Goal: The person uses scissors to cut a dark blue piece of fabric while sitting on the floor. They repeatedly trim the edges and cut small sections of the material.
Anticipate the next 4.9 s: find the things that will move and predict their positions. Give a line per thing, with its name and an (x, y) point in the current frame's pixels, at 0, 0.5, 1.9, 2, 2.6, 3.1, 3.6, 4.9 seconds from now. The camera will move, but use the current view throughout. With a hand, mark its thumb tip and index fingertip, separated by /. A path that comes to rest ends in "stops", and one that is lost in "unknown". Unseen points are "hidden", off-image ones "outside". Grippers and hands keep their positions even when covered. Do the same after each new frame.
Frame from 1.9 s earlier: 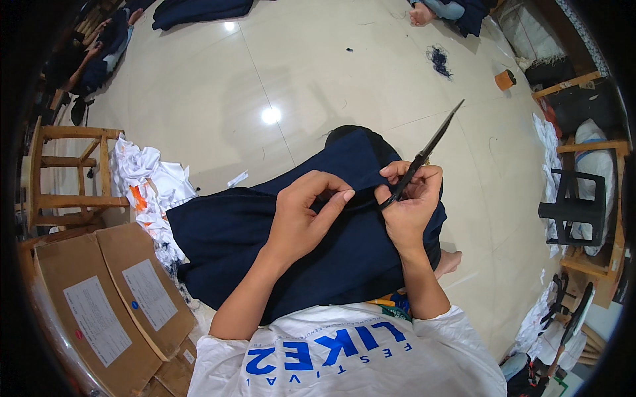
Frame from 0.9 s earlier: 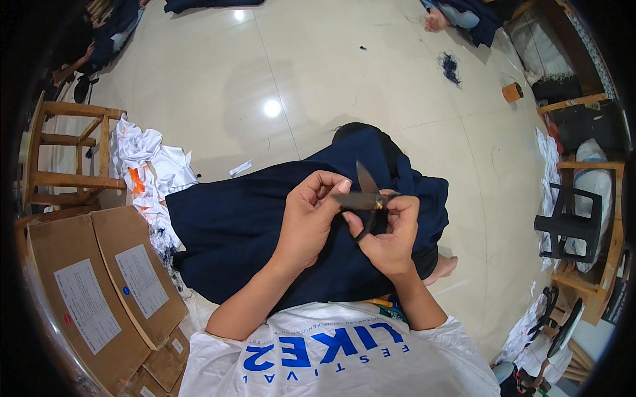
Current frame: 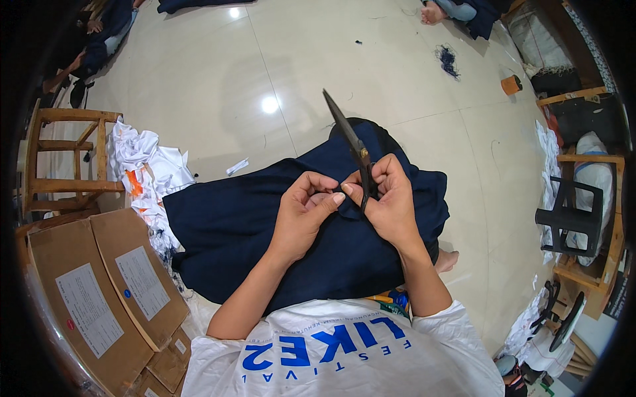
black tailor scissors: (362, 154) (374, 152) (398, 162) (396, 175) (375, 239) (373, 240) (373, 236) (400, 106)
dark blue fabric garment: (308, 223) (306, 225) (317, 223) (317, 223) (323, 220) (323, 221) (323, 222) (303, 222)
left hand: (341, 195)/(334, 185) (343, 198)/(342, 180) (324, 175)/(328, 180) (323, 173)/(327, 180) (322, 168)/(327, 177) (323, 170)/(328, 178) (326, 174)/(328, 184) (138, 244)/(126, 238)
right hand: (348, 185)/(372, 177) (351, 185)/(378, 178) (387, 197)/(391, 203) (396, 211)/(395, 219) (396, 269)/(387, 275) (393, 269)/(385, 276) (393, 266)/(394, 276) (383, 139)/(407, 140)

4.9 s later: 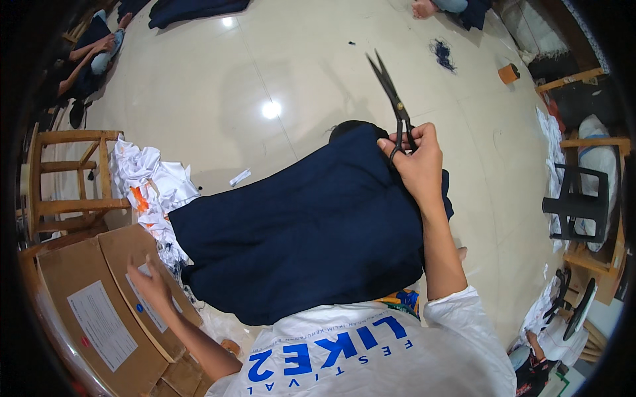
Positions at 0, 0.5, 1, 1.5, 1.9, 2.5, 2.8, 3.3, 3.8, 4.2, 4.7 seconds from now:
black tailor scissors: (399, 106) (400, 131) (389, 145) (390, 141) (383, 146) (376, 161) (382, 144) (398, 131) (401, 135) (470, 150) (487, 169)
dark blue fabric garment: (308, 228) (317, 232) (321, 230) (325, 228) (326, 229) (320, 229) (326, 236) (323, 237) (311, 240) (300, 232) (283, 240)
left hand: (147, 257)/(134, 252) (355, 176)/(342, 154) (353, 186)/(352, 191) (329, 172)/(342, 186) (352, 191)/(348, 177) (346, 201)/(338, 156) (343, 181)/(345, 156) (338, 153)/(337, 163) (345, 173)/(340, 166) (210, 207)/(205, 199) (170, 245)/(173, 240)
right hand: (383, 141)/(408, 140) (372, 176)/(398, 161) (366, 187)/(392, 171) (367, 185)/(391, 168) (366, 188)/(388, 169) (357, 186)/(393, 171) (366, 174)/(386, 170) (374, 163)/(387, 163) (367, 181)/(392, 164) (424, 179)/(453, 171) (452, 189)/(475, 178)

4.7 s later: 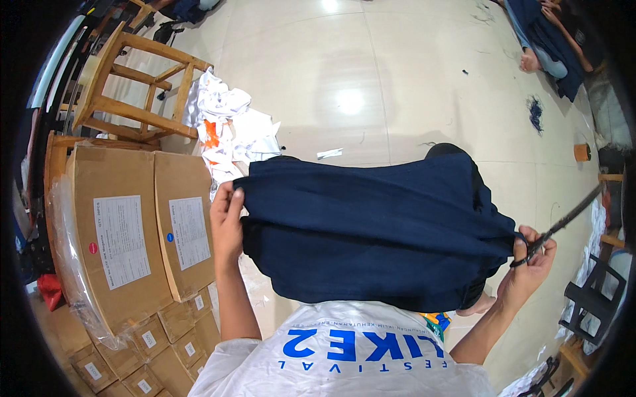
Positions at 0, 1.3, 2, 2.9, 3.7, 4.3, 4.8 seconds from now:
black tailor scissors: (550, 232) (575, 196) (255, 202) (257, 205) (243, 173) (231, 173) (243, 171)
dark blue fabric garment: (373, 228) (381, 228) (360, 240) (366, 235) stops
left hand: (240, 190)/(245, 186) (250, 168)/(242, 169) (258, 242)/(253, 241) (266, 233)/(258, 225) (259, 231)/(254, 228) (273, 233)/(257, 221) (264, 223)/(257, 216)
right hand: (518, 238)/(537, 236) (547, 204)/(553, 211) (287, 227)/(295, 202) (278, 236)/(290, 210) (281, 200)/(282, 176) (275, 182)/(267, 167) (279, 193)/(282, 173)

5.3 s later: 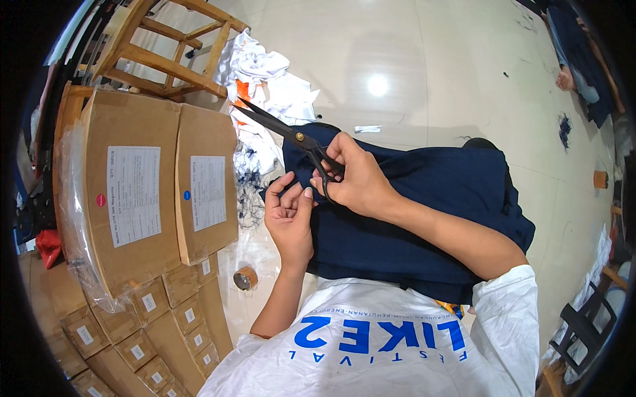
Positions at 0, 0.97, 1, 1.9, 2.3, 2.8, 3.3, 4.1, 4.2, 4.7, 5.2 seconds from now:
black tailor scissors: (300, 138) (338, 148) (343, 153) (370, 196) (371, 195) (372, 196) (370, 196) (366, 194) stops
dark blue fabric garment: (399, 214) (392, 213) (392, 213) (389, 212) stops
left hand: (308, 191)/(292, 175) (301, 186)/(291, 178) (302, 185)/(292, 177) (303, 183)/(289, 173) (302, 184)/(289, 174) (304, 184)/(289, 174) (297, 182)/(288, 174) stops
right hand: (315, 181)/(335, 163) (344, 193)/(369, 175) (351, 197)/(376, 179) (394, 227)/(406, 211) (398, 225)/(407, 210) (401, 226)/(409, 211) (397, 228)/(407, 212) (395, 227)/(403, 211) (395, 225)/(403, 210) stops

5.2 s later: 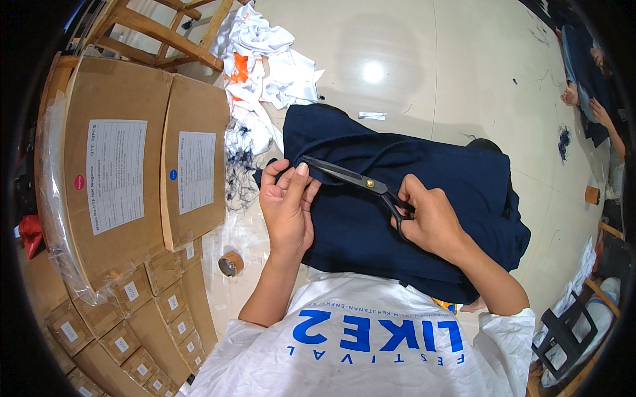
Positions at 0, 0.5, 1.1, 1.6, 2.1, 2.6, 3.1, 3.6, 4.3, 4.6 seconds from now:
black tailor scissors: (370, 184) (368, 185) (364, 179) (297, 109) (215, 93) (358, 138) (368, 211) (361, 219) (353, 212) (356, 209)
left hand: (300, 169)/(287, 162) (307, 171)/(297, 157) (311, 172)/(301, 155) (304, 176)/(289, 158) (306, 176)/(299, 165) (313, 174)/(310, 169) (297, 169)/(300, 166) (295, 170)/(296, 169) (297, 170)/(300, 170) (276, 170)/(284, 170)
right hand: (397, 215)/(407, 203) (395, 218)/(406, 204) (386, 215)/(403, 201) (307, 146)/(335, 133) (241, 131)/(260, 113) (366, 181)/(391, 175) (382, 243)/(397, 246) (375, 250)/(390, 252) (363, 245)/(382, 246) (367, 243)/(387, 244)

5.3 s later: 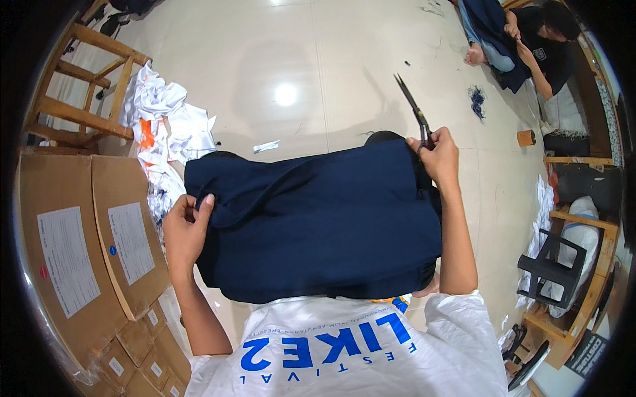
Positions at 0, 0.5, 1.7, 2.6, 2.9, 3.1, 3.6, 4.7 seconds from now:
black tailor scissors: (417, 112) (457, 145) (409, 125) (468, 187) (444, 195) (447, 189) (450, 187) (446, 175)
dark blue fabric garment: (318, 223) (322, 224) (297, 232) (349, 232) (349, 221) (348, 221) (348, 221) (353, 225)
left hand: (205, 197)/(196, 213) (173, 237)/(170, 225) (171, 235)/(177, 223) (410, 210)/(408, 203) (408, 206)/(408, 201) (400, 203)/(401, 197) (407, 194)/(401, 192) (410, 202)/(416, 192)
right hand: (411, 142)/(431, 145) (423, 168)/(442, 164) (406, 155)/(423, 152) (433, 204)/(455, 199) (408, 213)/(438, 213) (420, 207)/(437, 212) (413, 209)/(438, 207) (420, 206)/(429, 198)

